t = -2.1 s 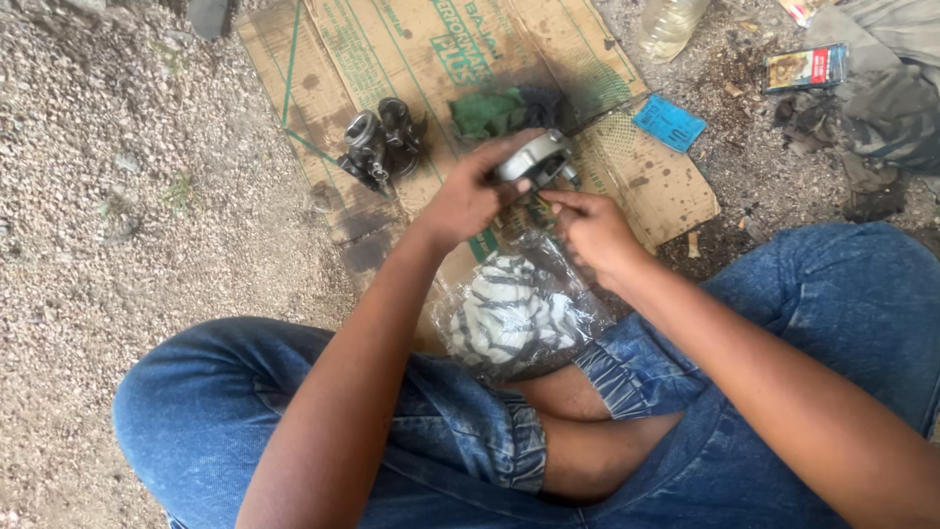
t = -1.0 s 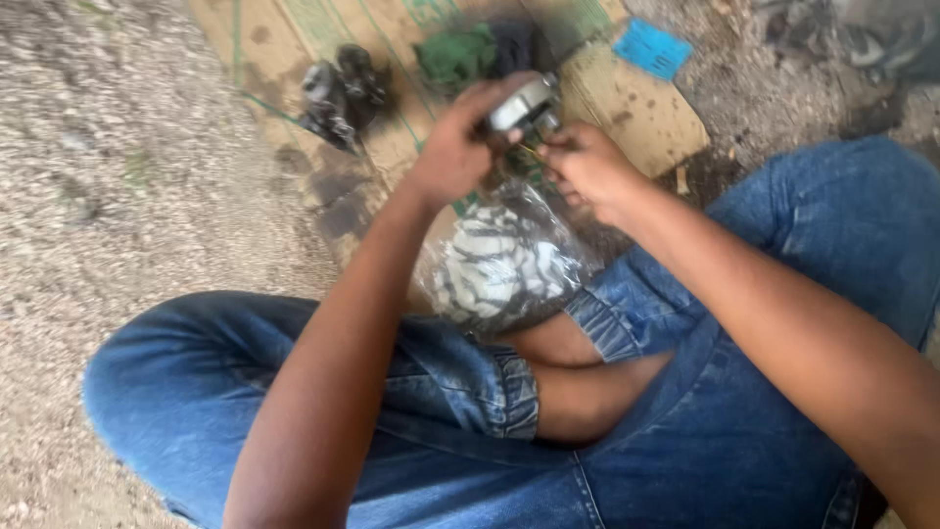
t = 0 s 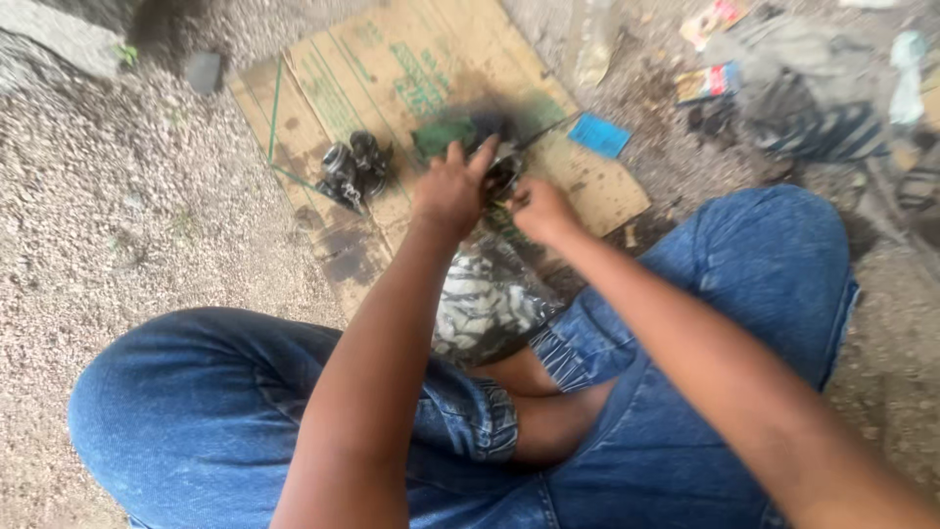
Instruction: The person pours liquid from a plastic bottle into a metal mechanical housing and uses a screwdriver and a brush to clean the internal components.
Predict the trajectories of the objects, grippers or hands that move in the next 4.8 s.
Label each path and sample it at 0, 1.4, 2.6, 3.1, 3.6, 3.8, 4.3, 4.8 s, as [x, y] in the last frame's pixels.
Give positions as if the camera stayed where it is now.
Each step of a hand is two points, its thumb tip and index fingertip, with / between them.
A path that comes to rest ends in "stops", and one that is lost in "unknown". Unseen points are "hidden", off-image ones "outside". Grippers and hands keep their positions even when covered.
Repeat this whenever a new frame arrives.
round metal carburetor housing: [501, 172] [496, 157] [499, 132] stops
small yellow screwdriver: [504, 204] [524, 193] [536, 173] stops
left hand: [476, 184]/[493, 131] [472, 184]/[472, 124] [483, 169]/[482, 98] stops
right hand: [514, 207]/[517, 201] [525, 198]/[541, 206] [528, 175]/[530, 174] [525, 190]/[522, 190] [521, 181]/[521, 181] [519, 187]/[521, 188] [521, 183]/[521, 183] [522, 180]/[522, 183]

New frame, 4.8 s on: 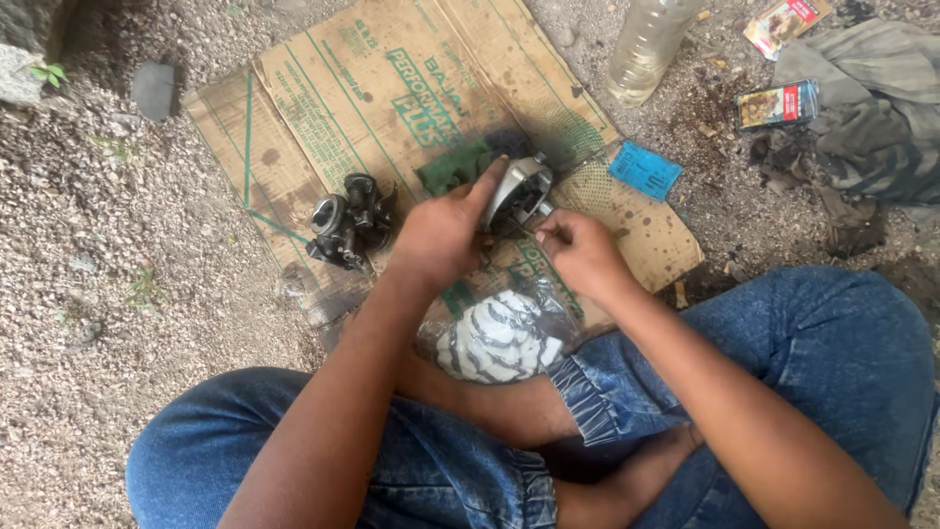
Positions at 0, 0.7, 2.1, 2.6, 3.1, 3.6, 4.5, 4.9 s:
round metal carburetor housing: [519, 195] [519, 194] [486, 187] [486, 200] [485, 205] [494, 205] [499, 211] [503, 209]
small yellow screwdriver: [549, 234] [530, 235] [543, 211] [575, 192] [563, 208] [544, 229] [560, 241] [537, 239]
left hand: [474, 243]/[502, 157] [478, 243]/[501, 152] [464, 219]/[447, 160] [458, 220]/[456, 170] [463, 222]/[461, 166] [472, 236]/[484, 169] [489, 202]/[471, 174] [500, 217]/[486, 169]
right hand: [537, 237]/[537, 239] [534, 247]/[535, 234] [543, 225]/[535, 213] [573, 209]/[567, 187] [563, 214]/[559, 201] [554, 234]/[550, 226] [558, 251]/[564, 238] [545, 247]/[544, 235]

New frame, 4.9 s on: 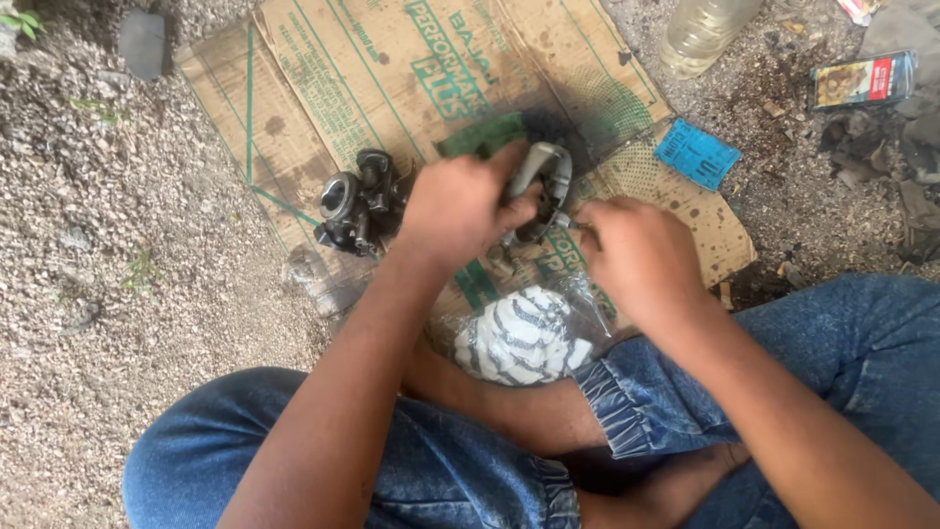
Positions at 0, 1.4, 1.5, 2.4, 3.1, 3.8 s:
round metal carburetor housing: [538, 190] [538, 185] [536, 186] [532, 183] [532, 176] [539, 166]
left hand: [534, 198]/[521, 142] [539, 197]/[518, 149] [542, 195]/[518, 148] [534, 195]/[512, 141] [522, 159]/[513, 123] [528, 130]/[512, 127]
right hand: [583, 235]/[583, 220] [581, 234]/[581, 220] [580, 234]/[581, 222] [576, 229]/[583, 222] [575, 223]/[578, 214] [571, 216]/[580, 201]

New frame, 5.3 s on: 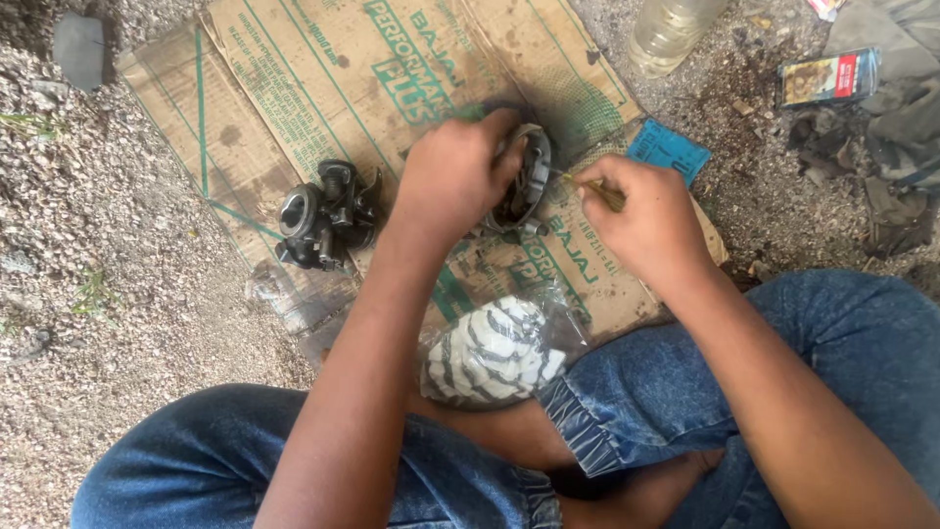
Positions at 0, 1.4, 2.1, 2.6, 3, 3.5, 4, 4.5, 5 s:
round metal carburetor housing: [520, 176] [532, 181] [534, 177] [534, 180] [533, 181] [536, 181] [538, 178] [539, 181] [508, 123]
small yellow screwdriver: [590, 185] [560, 198] hidden hidden hidden hidden hidden hidden [631, 140]
left hand: [517, 146]/[511, 124] [535, 157]/[536, 123] [541, 159]/[537, 130] [541, 159]/[532, 140] [539, 163]/[537, 133] [541, 166]/[539, 134] [544, 164]/[539, 141] [544, 163]/[539, 138] [491, 116]/[468, 68]
right hand: [588, 198]/[585, 182] [573, 211]/[573, 204] [577, 208]/[575, 194] [573, 211]/[574, 202] [580, 207]/[578, 193] [579, 205]/[573, 196] [577, 218]/[575, 206] [577, 202]/[576, 197] [645, 157]/[642, 119]

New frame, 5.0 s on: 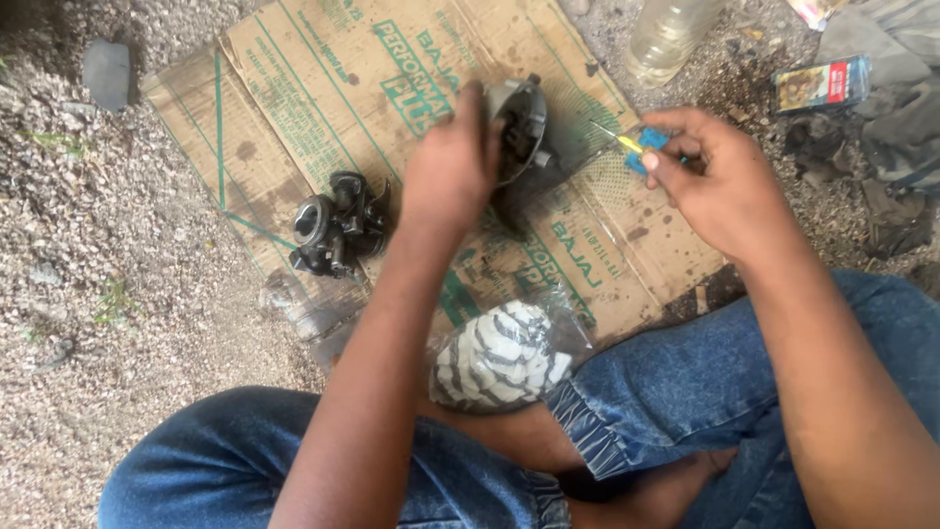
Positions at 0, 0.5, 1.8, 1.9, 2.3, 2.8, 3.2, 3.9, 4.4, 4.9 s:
round metal carburetor housing: [513, 131] [517, 131] [508, 134] [508, 137] [521, 144] [517, 154] [515, 157] [511, 172] [515, 168] [511, 164]
small yellow screwdriver: [632, 144] [577, 144] [574, 137] [574, 138] [589, 144] [578, 183] [573, 164] [559, 172] [552, 140] [540, 146]
left hand: [497, 124]/[474, 80] [492, 131]/[485, 88] [484, 130]/[481, 86] [485, 130]/[478, 88] [488, 137]/[481, 123] [498, 175]/[460, 157] [502, 181]/[462, 155] [498, 190]/[468, 160] [477, 151]/[471, 123] [476, 147]/[481, 120]
right hand: [645, 160]/[642, 124] [594, 154]/[582, 136] [580, 148]/[577, 135] [582, 148]/[576, 131] [593, 156]/[591, 138] [575, 185]/[572, 162] [575, 172]/[570, 156] [576, 183]/[561, 153] [581, 166]/[562, 144] [574, 166]/[550, 146]

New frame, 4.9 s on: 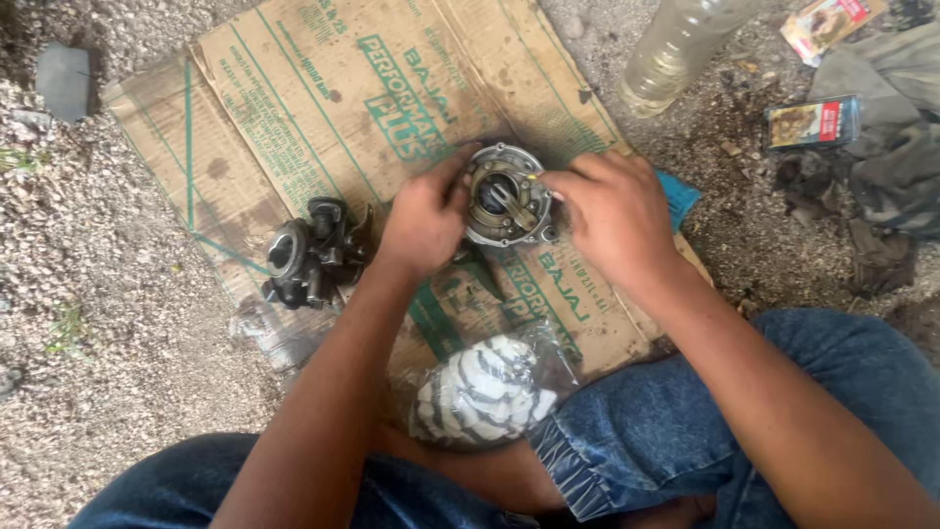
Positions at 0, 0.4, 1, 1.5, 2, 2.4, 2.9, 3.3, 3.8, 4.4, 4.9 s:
small yellow screwdriver: [535, 178] [538, 173] [536, 182] [520, 159] [517, 159] [533, 167] [515, 167] hidden hidden hidden hidden
left hand: [466, 177]/[472, 147] [464, 180]/[470, 147] [472, 177]/[478, 147] [475, 184]/[483, 152] [472, 182]/[483, 151] [473, 187]/[481, 153] [458, 168]/[472, 145] [471, 176]/[484, 157] stops
right hand: [570, 199]/[545, 179] [570, 201]/[547, 172] [576, 211]/[549, 185] [553, 173]/[533, 160] [550, 184]/[529, 155] [548, 185]/[533, 162] [555, 190]/[530, 165] [518, 205]/[506, 183] [508, 199]/[494, 184] [506, 204]/[486, 197] [520, 196]/[498, 185]

